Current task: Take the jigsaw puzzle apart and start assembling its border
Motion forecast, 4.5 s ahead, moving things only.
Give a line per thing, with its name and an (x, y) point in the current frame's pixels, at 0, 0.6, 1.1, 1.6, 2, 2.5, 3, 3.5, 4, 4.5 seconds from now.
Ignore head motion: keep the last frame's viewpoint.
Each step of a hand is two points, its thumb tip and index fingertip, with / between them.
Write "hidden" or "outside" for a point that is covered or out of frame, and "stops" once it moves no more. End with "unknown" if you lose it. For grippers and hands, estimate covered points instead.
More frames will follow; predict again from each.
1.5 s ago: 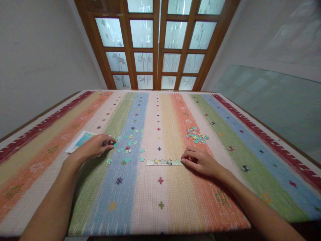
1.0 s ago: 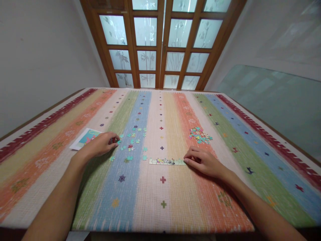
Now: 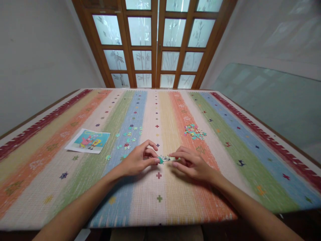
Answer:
teal jigsaw piece: (161, 160) (168, 170) (175, 157) (178, 153) stops
left hand: (160, 162)/(156, 153) (168, 171)/(163, 161) (165, 161)/(162, 160) (158, 167)/(158, 171) (158, 167)/(157, 170) (159, 168)/(159, 169) (158, 168)/(159, 169) (159, 168)/(160, 169) (145, 160)/(144, 158) (143, 161)/(144, 159)
right hand: (174, 164)/(169, 159) (172, 175)/(165, 169) (179, 161)/(175, 157) (181, 154)/(179, 154) (181, 154)/(179, 154) (180, 153)/(179, 154) (180, 153)/(179, 154) (180, 153)/(179, 154) (182, 159)/(180, 153) (182, 160)/(180, 155)

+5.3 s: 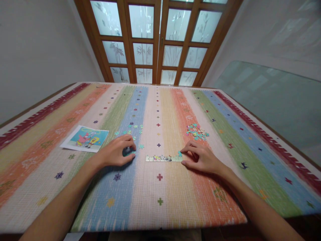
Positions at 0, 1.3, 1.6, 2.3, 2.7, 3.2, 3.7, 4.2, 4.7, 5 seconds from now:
left hand: (133, 152)/(133, 151) (110, 156)/(100, 156) unknown

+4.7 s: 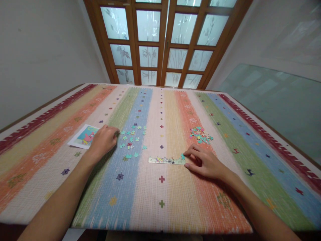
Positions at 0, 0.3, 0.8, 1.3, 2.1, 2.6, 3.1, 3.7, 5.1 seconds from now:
teal jigsaw piece: hidden hidden hidden hidden hidden (120, 126) (150, 150) (151, 155) (151, 156)
left hand: (115, 136)/(120, 135) (123, 135)/(123, 135) (133, 131)/(136, 129) (133, 129)/(134, 132) (130, 128)/(131, 127) (130, 127)/(128, 127) (150, 149)/(149, 150) (150, 155)/(149, 156) (152, 155)/(150, 156)

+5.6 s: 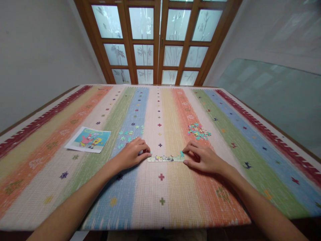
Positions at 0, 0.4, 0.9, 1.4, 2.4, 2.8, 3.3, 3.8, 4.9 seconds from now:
left hand: (151, 154)/(148, 155) (152, 154)/(149, 156) (151, 154)/(149, 155) (152, 153)/(150, 155) (117, 134)/(119, 136) (119, 134)/(120, 136) (114, 135)/(117, 136) (120, 137)/(120, 139) (121, 148)/(123, 150)
right hand: (186, 160)/(185, 156) (186, 160)/(185, 156) (186, 160)/(185, 156) (186, 160)/(185, 156) (186, 160)/(185, 157) (186, 160)/(184, 156) (186, 159)/(185, 156) (185, 155)/(185, 156) (188, 152)/(184, 154)

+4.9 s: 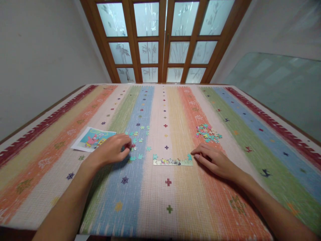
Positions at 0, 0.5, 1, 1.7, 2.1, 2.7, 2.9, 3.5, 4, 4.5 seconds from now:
left hand: (126, 149)/(128, 151) (135, 162)/(125, 162) (130, 157)/(129, 160) (133, 155)/(136, 158) (134, 155)/(139, 156) (141, 160)/(140, 157) (140, 154)/(139, 151) (133, 142)/(133, 141) stops
right hand: (197, 156)/(192, 157) (196, 156)/(192, 158) (196, 157)/(192, 158) (197, 157)/(192, 157) (198, 156)/(191, 150) (198, 156)/(192, 149) (198, 156)/(191, 151) (198, 157)/(191, 153) stops

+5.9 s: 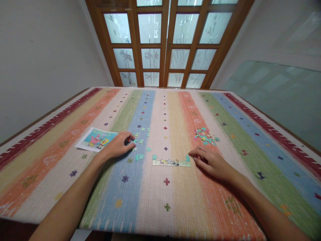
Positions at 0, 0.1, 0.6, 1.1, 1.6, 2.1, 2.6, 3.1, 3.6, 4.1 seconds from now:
teal jigsaw piece: (135, 142) (134, 142) (135, 142) (140, 146) (149, 145) (149, 145) (150, 146) (153, 151) stops
left hand: (135, 144)/(133, 142) (135, 144)/(132, 142) (134, 141)/(133, 143) (141, 143)/(138, 143) (147, 145)/(149, 144) (147, 145)/(149, 144) (148, 146)/(150, 145) (152, 149)/(154, 149) (153, 149)/(155, 150) (154, 151)/(156, 151)
right hand: (197, 158)/(190, 158) (196, 158)/(190, 158) (195, 157)/(189, 156) (196, 158)/(189, 151) (196, 159)/(190, 149) (196, 159)/(189, 149) (196, 159)/(189, 149) (196, 159)/(189, 151) (196, 159)/(188, 152) (196, 160)/(188, 156)

